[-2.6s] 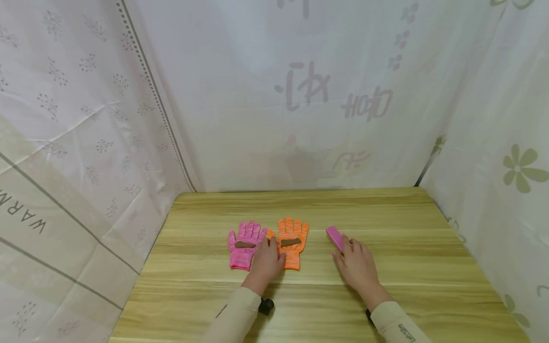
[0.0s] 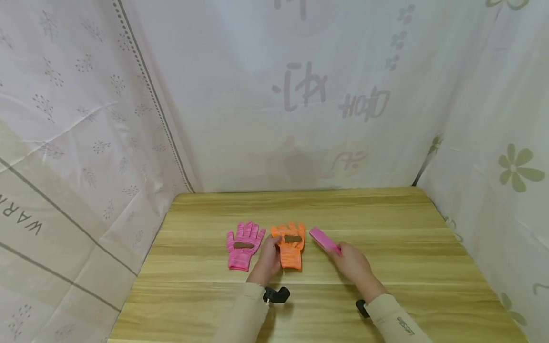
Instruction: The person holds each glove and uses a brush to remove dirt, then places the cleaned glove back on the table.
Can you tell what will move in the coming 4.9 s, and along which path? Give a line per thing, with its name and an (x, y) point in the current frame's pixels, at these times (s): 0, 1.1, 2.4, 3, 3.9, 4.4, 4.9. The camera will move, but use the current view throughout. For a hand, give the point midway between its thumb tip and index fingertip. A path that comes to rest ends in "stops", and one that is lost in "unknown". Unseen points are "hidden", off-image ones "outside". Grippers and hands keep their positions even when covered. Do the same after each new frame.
pink scrub brush: (333, 248) (312, 240) (306, 245) (307, 243) stops
left hand: (291, 233) (302, 236) (304, 235) (302, 234) stops
right hand: (342, 251) (320, 244) (314, 249) (316, 248) stops

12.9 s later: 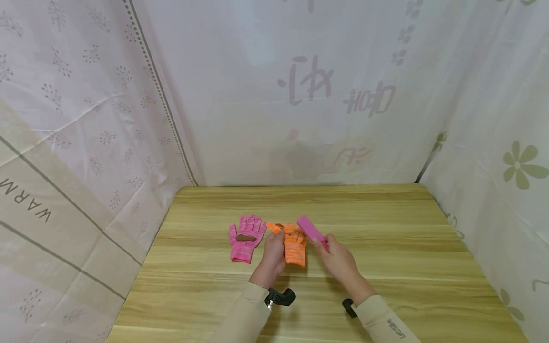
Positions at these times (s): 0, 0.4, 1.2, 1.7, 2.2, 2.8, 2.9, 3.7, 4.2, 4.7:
pink scrub brush: (319, 238) (322, 239) (329, 239) (331, 239) (330, 238) (324, 235) (323, 234) (305, 235) (300, 236) (300, 234)
left hand: (295, 228) (294, 228) (295, 228) (296, 228) (297, 229) (298, 231) (297, 232) (307, 234) stops
right hand: (326, 241) (330, 241) (338, 242) (342, 243) (339, 245) (333, 245) (332, 245) (314, 244) (306, 247) (307, 249)

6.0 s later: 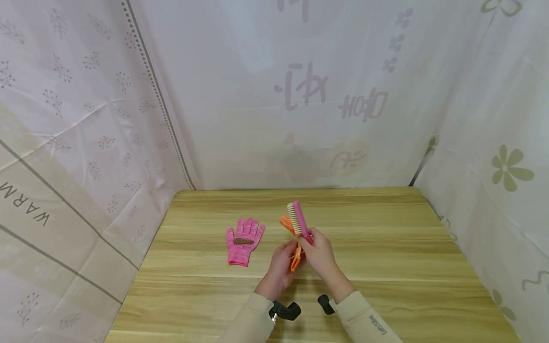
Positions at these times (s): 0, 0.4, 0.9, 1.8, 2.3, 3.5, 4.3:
pink scrub brush: (304, 227) (310, 227) (314, 232) (312, 238) (309, 238) (299, 238) (305, 239)
left hand: (308, 239) (299, 238) (299, 234) (294, 235) stops
right hand: (308, 236) (315, 237) (322, 241) (323, 252) (318, 249) (306, 243) (314, 250)

